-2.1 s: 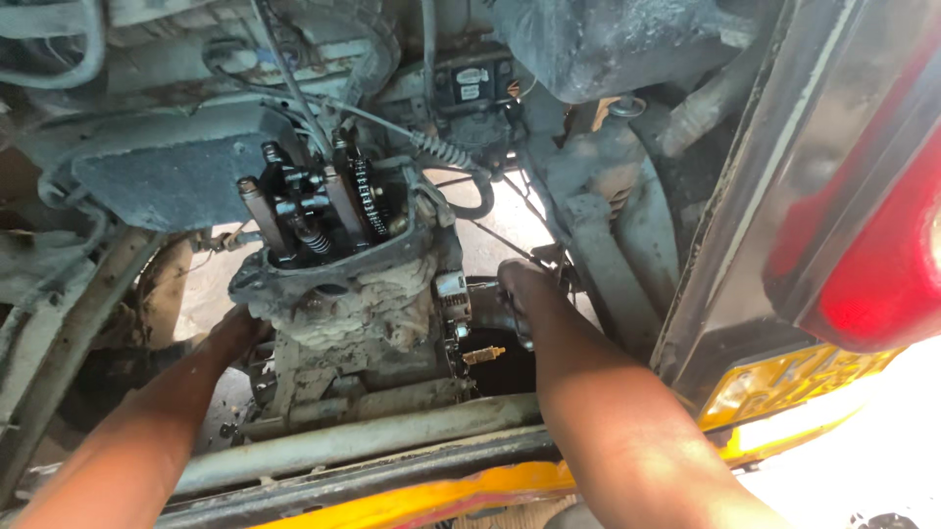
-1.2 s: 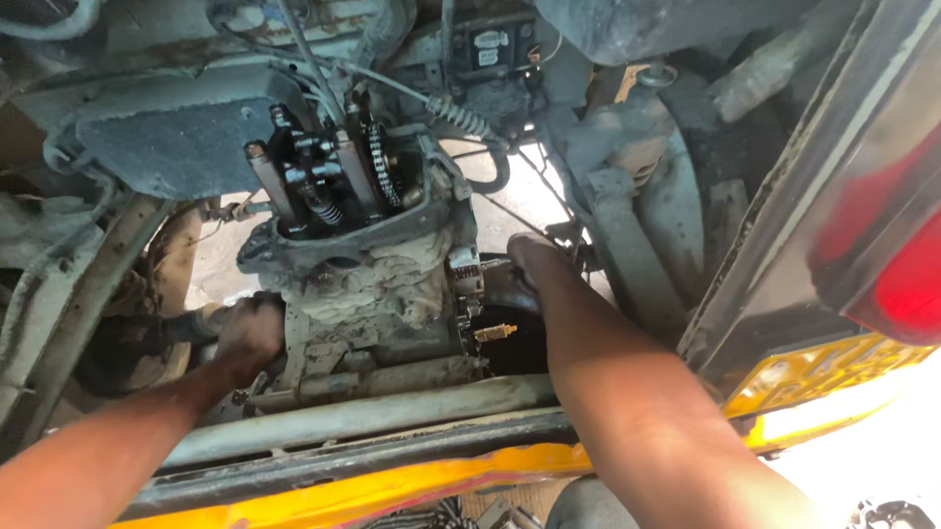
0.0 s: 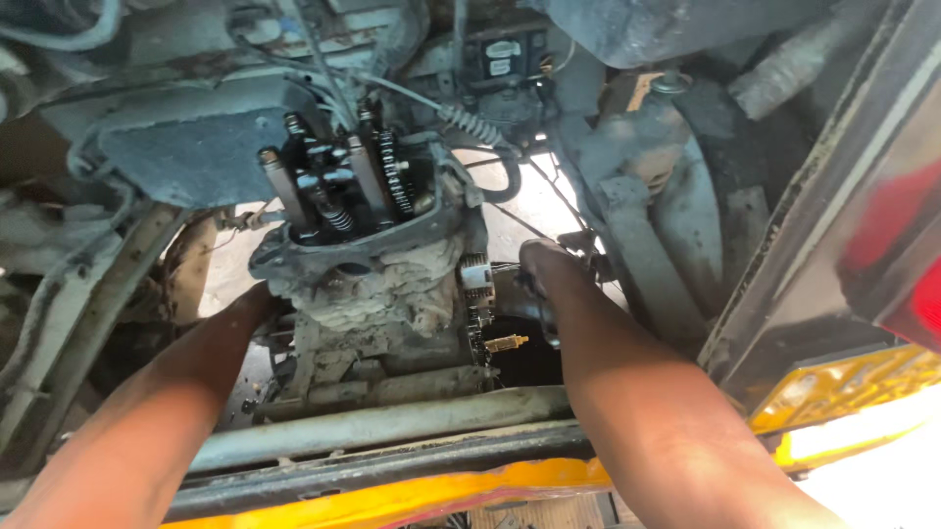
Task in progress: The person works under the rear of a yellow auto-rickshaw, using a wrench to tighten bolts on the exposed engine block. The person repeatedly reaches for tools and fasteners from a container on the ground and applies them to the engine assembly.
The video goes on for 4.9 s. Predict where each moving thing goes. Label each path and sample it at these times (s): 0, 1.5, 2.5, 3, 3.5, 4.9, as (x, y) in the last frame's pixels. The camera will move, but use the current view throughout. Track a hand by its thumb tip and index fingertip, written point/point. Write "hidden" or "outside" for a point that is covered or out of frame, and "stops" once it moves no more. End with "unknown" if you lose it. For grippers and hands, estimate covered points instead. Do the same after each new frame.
long-handled socket wrench: (541, 309) (582, 293) (542, 317) hidden hidden hidden
left hand: (301, 280)/(297, 299) (311, 345)/(314, 342) (287, 332)/(289, 333) (286, 343)/(287, 346) (279, 339)/(279, 339) (544, 190)/(536, 189)
right hand: (522, 248)/(522, 261) (543, 265)/(542, 274) (523, 257)/(525, 264) (533, 272)/(533, 282) (539, 235)/(551, 247) (513, 249)/(520, 250)

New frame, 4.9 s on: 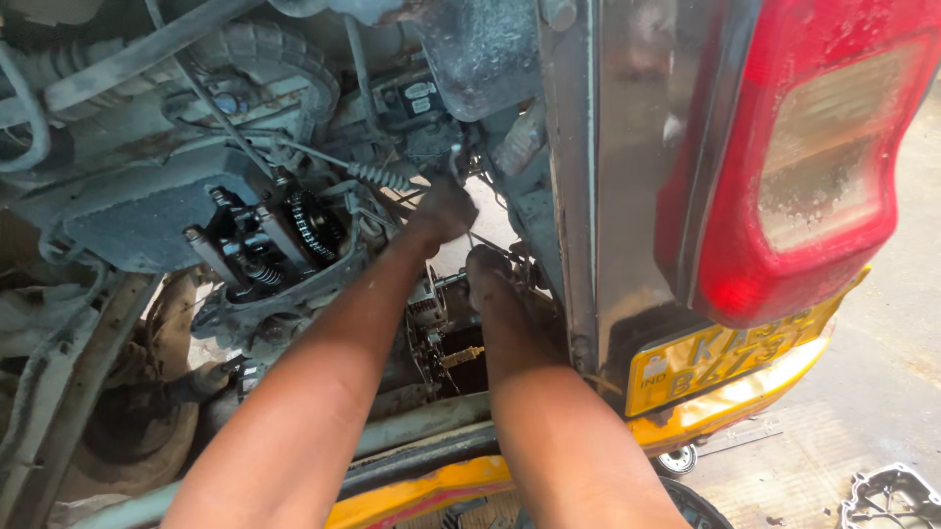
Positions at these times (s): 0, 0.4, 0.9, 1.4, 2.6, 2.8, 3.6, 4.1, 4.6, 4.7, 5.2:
offset ring spanner: (460, 198) (459, 208) (455, 214) (470, 233) (465, 208) (463, 205) (468, 216) (490, 217) (500, 221) (499, 222) (483, 218)
left hand: (469, 214)/(463, 214) (453, 282)/(452, 270) (456, 282)/(455, 273) (476, 274)/(477, 260) (452, 290)/(461, 270) (451, 289)/(460, 269) (484, 292)/(479, 281) (476, 290)/(478, 289) (477, 296)/(478, 286) (480, 288)/(479, 281) (490, 285)/(480, 273)
right hand: (461, 270)/(471, 269) (461, 267)/(462, 274) (470, 245)/(469, 259) (455, 217)/(468, 224) (461, 228)/(473, 227) (457, 229)/(469, 230) (467, 240)/(477, 236) (481, 217)/(486, 214) (489, 217)/(493, 219) (488, 223)/(491, 220) (471, 214)/(485, 217)

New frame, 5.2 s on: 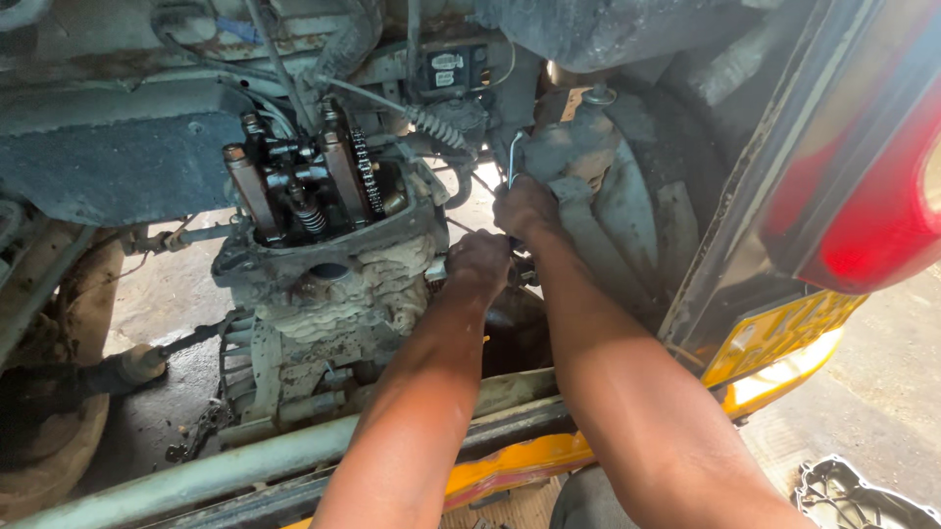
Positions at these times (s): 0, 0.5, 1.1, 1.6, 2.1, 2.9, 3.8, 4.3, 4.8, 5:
offset ring spanner: (512, 194) (511, 199) (533, 222) (543, 241) (555, 224) (509, 198) (523, 230) (532, 207) (530, 217) (525, 215)
left hand: (509, 264)/(497, 252) (505, 275)/(498, 263) (499, 269)/(504, 260) (497, 269)/(498, 262) (492, 272)/(490, 256) (498, 263)/(493, 249) (485, 261)/(483, 252) (485, 273)/(488, 266) (480, 257)/(463, 248) (493, 265)/(487, 260)
right hand: (503, 189)/(511, 194) (536, 119)/(519, 133) (565, 177)/(544, 183) (526, 242)/(528, 238) (542, 213)/(555, 210) (504, 173)/(520, 163) (510, 230)/(523, 229) (525, 219)/(531, 202) (514, 231)/(520, 216) (512, 230)/(519, 212)

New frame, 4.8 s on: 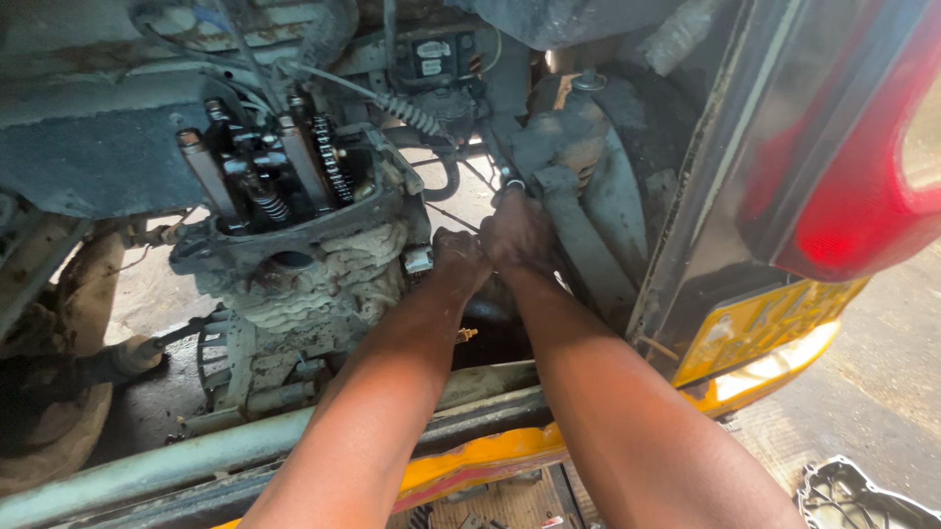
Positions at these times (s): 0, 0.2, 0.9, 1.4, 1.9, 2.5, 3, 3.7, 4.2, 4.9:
offset ring spanner: (509, 209) (503, 206) (508, 199) (496, 199) (488, 196) (485, 204) (489, 202) (502, 220) (510, 181) (571, 145)
left hand: (467, 252)/(450, 243) (480, 260)/(475, 255) (475, 260)/(475, 257) (480, 265)/(480, 259) (481, 272)/(471, 264) (481, 274)/(482, 264) (490, 268)/(489, 266) (476, 272)/(474, 262) (486, 271)/(481, 263) (514, 275)/(496, 272)
right hand: (491, 222)/(499, 207) (490, 221)/(498, 203) (497, 197)/(504, 190) (491, 183)/(501, 184) (483, 177)/(494, 173) (476, 185)/(484, 186) (474, 196)/(493, 183) (493, 234)/(496, 225) (498, 177)/(512, 171) (587, 109)/(576, 123)

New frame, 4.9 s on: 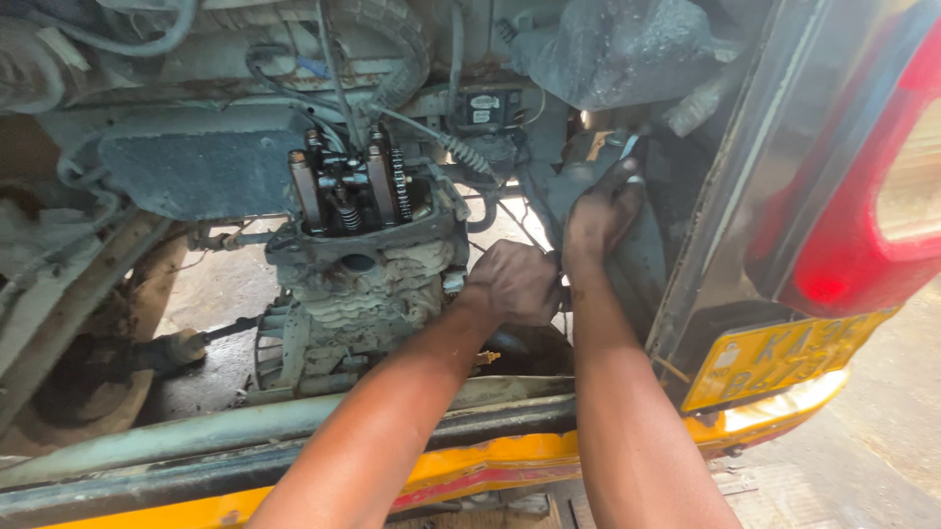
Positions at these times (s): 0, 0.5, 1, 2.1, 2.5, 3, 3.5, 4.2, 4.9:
offset ring spanner: (606, 188) (564, 182) (565, 206) (527, 211) (495, 222) (521, 250) (491, 270) (479, 273) (481, 274)
long-handled socket wrench: (556, 294) (545, 268) (533, 239) (494, 223) (444, 309) hidden hidden hidden (226, 378)
left hand: (548, 294)/(532, 291) (549, 288)/(529, 287) (538, 255)/(531, 244) (491, 137)/(503, 203) (451, 119)/(463, 186) (290, 187)/(241, 196) (288, 312)/(280, 307) (277, 326)/(276, 325) (276, 321)/(279, 322)
right hand: (623, 159)/(611, 170) (561, 185)/(565, 171) (565, 179)/(563, 206) (505, 215)/(496, 204) (457, 221)/(440, 213) (521, 232)/(519, 232) (506, 259)/(506, 257) (484, 263)/(483, 265) (482, 264)/(476, 266)

